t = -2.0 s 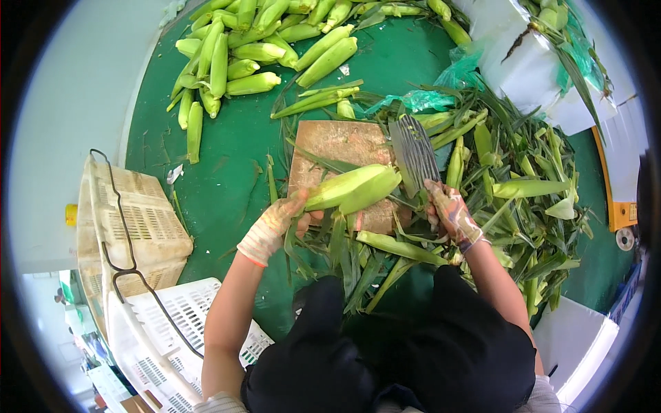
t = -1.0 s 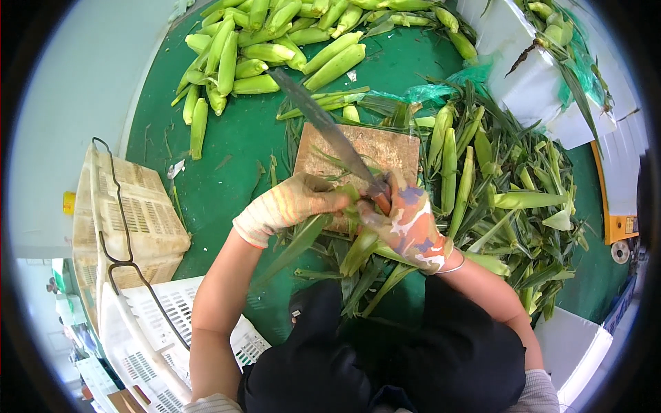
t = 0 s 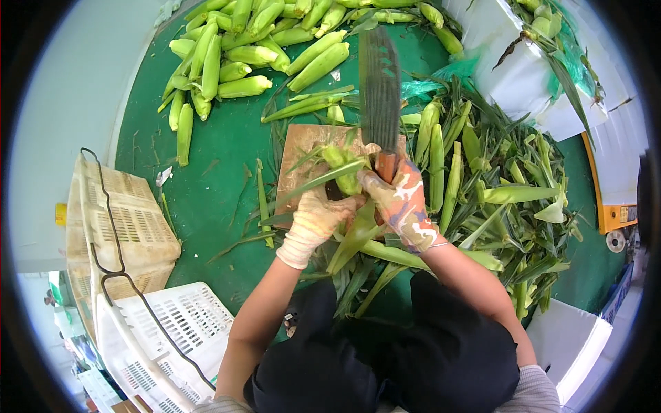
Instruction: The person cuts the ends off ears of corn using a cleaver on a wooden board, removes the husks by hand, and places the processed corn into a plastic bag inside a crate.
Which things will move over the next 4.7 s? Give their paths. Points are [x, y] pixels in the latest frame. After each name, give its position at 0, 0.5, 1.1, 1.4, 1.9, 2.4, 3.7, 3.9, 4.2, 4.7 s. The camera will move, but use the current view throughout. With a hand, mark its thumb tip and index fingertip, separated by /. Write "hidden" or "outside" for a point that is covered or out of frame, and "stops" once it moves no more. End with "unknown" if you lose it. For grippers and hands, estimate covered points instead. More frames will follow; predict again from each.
cleaver with wooden handle: [380, 98] [404, 114] [381, 142] [364, 174] [356, 194] [395, 179] [393, 196] stops
ear of corn with pale green husk: [344, 170] [319, 179] [327, 170] [336, 178] [320, 218] [330, 203] [338, 234] [300, 206] [305, 189] [332, 219]
left hand: [354, 202]/[343, 169] [264, 141]/[288, 141] [272, 121]/[311, 126] [349, 190]/[342, 174] [327, 228]/[309, 211] [344, 226]/[328, 192] [310, 217]/[361, 223] [281, 172]/[318, 179] [275, 156]/[323, 158] [354, 207]/[341, 184]
right hand: [358, 178]/[365, 173] [404, 186]/[409, 185] [375, 224]/[386, 202] [354, 236]/[368, 220] [369, 210]/[374, 195] [392, 225]/[399, 206] [361, 204]/[355, 175] [419, 152]/[419, 154] [417, 255]/[417, 236] [354, 156]/[355, 134]

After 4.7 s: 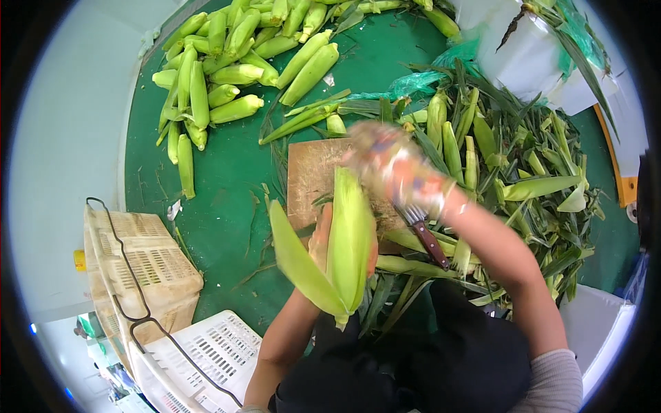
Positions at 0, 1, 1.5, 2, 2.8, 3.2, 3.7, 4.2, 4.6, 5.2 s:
ear of corn with pale green husk: [349, 243] [337, 288] [191, 26] [216, 1] hidden hidden hidden hidden hidden hidden
ear of corn with brown silk tip: hidden hidden hidden hidden outside outside outside [317, 7] outside [274, 91]
long leafy ear of corn: hidden outside outside outside [445, 57] [435, 66] stops
trimmed ear of corn: hidden hidden hidden hidden outside outside [294, 19] hidden hidden hidden
left hand: [370, 232]/[354, 207] [340, 279]/[362, 267] [173, 26]/[181, 30] outside [463, 86]/[448, 79] [352, 5]/[350, 5] [313, 41]/[309, 35] [306, 18]/[302, 21] outside [300, 131]/[281, 106]
right hand: [364, 176]/[362, 150] [495, 162]/[495, 164] [465, 122]/[478, 105] [459, 136]/[471, 125] [458, 146]/[466, 137] [462, 139]/[469, 127] [464, 149]/[467, 135] [466, 146]/[468, 127] [466, 136]/[469, 124] [482, 122]/[484, 106]

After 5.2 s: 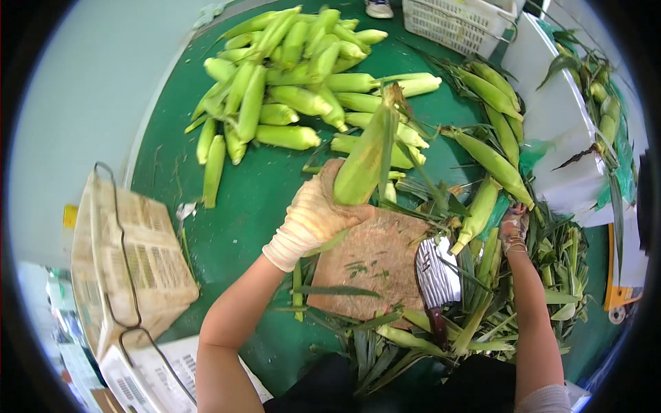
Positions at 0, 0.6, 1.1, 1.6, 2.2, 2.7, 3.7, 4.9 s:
cleaver with wooden handle: [438, 275] [439, 270] [469, 265] [515, 201] [439, 266] [476, 305] [475, 311] [420, 265]
ear of corn with brown silk tip: [364, 165] [278, 206] [306, 278] [428, 304] [258, 223] [262, 108] stops
long leafy ear of corn: [492, 165] [492, 165] [492, 165] [492, 165] [492, 165] [492, 165] [498, 172] [370, 288]
left hand: [371, 212]/[354, 172] [295, 272]/[287, 212] [235, 297]/[330, 287] [418, 330]/[420, 305] [250, 260]/[242, 239] [275, 139]/[279, 132] [473, 162]/[478, 153] [345, 315]/[339, 285]
right hand: [507, 217]/[513, 202] [428, 332]/[443, 311] [450, 326]/[459, 317] [459, 329]/[468, 291] [431, 328]/[437, 320] [467, 346]/[472, 339] [465, 352]/[470, 350] [425, 304]/[425, 304]

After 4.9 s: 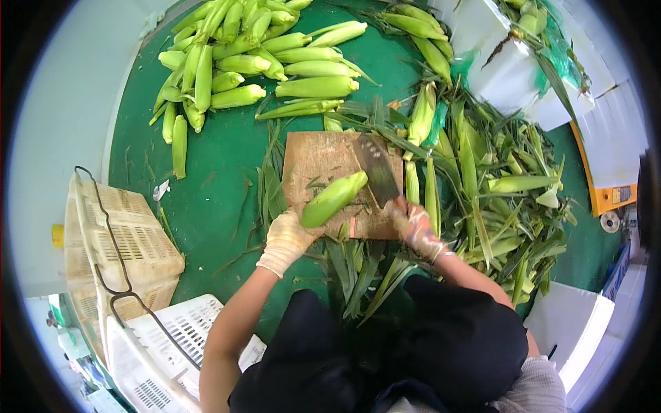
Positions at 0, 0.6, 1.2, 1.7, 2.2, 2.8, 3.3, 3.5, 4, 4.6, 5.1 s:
cleaver with wooden handle: [378, 173] [386, 163] [421, 169] [448, 177] [349, 199] [481, 220] [486, 225] [482, 226] [443, 161] [447, 103] [476, 142]
long leafy ear of corn: [333, 200] [384, 204] [334, 211] [316, 222] [331, 215] [307, 179] outside outside outside hidden hidden
thick leafy ear of corn: [421, 117] [421, 117] [421, 117] [421, 117] [421, 117] [421, 117] [421, 117] [435, 111] [431, 171] [445, 206] [449, 196]
left hand: [319, 238]/[306, 209] [397, 242]/[383, 237] [294, 234]/[293, 236] [358, 207]/[334, 181] [326, 241]/[311, 226] [279, 173]/[291, 157] [286, 18]/[294, 18] [429, 113]/[412, 109] [409, 198]/[407, 172] [417, 263]/[412, 207] [416, 241]/[399, 191]
right hand: [393, 208]/[394, 212] [384, 204]/[386, 199] [426, 203]/[428, 199] [456, 227]/[465, 232] [383, 232]/[388, 222] [479, 255]/[484, 255] [486, 263]/[496, 276] [485, 266]/[494, 278] [451, 240]/[459, 220] [461, 152]/[468, 153] [453, 160]/[438, 159]

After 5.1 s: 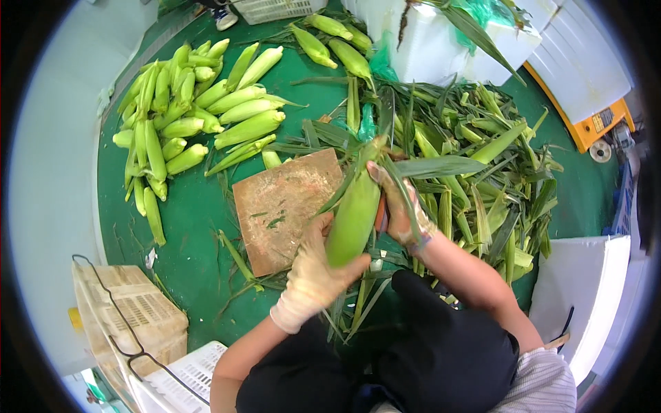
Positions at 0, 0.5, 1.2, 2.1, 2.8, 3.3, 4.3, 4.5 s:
cleaver with wooden handle: [385, 139] [390, 113] [352, 193] [315, 187] [302, 177] stops
thick leafy ear of corn: [354, 215] [298, 209] [285, 239] [260, 222] [267, 238] [274, 230] [316, 221] [308, 218]
left hand: [358, 259]/[327, 214] [309, 237]/[285, 218] [307, 240]/[294, 226] [263, 230]/[248, 214] [248, 238]/[253, 215] [254, 201]/[275, 183] [345, 262]/[324, 238] [338, 256]/[307, 230]
right hand: [371, 166]/[360, 168] [384, 202]/[404, 194] [373, 223]/[378, 218] [343, 215]/[346, 205] [374, 156]/[366, 163] [329, 239]/[338, 202] [355, 178]/[358, 165] [329, 213]/[345, 213]

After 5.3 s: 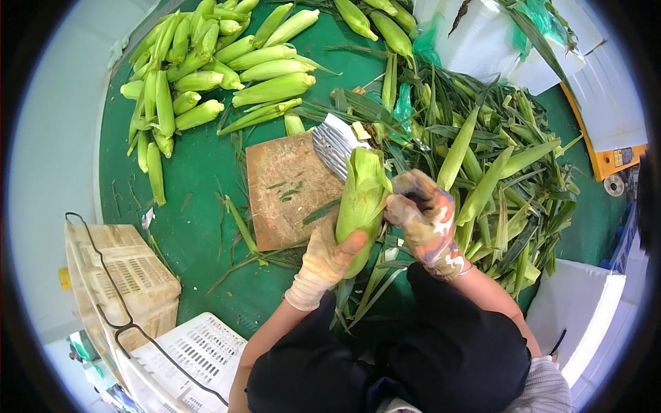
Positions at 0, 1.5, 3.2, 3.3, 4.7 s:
thick leafy ear of corn: [362, 206] [306, 169] [334, 198] [333, 199] [310, 204]
left hand: [367, 238]/[353, 207] [279, 149]/[280, 136] [343, 218]/[331, 173] [337, 214]/[334, 176] [257, 156]/[268, 156]
right hand: [387, 199]/[390, 197] [385, 270]/[392, 274] [379, 160]/[360, 173] [382, 157]/[361, 175] [373, 266]/[358, 234]

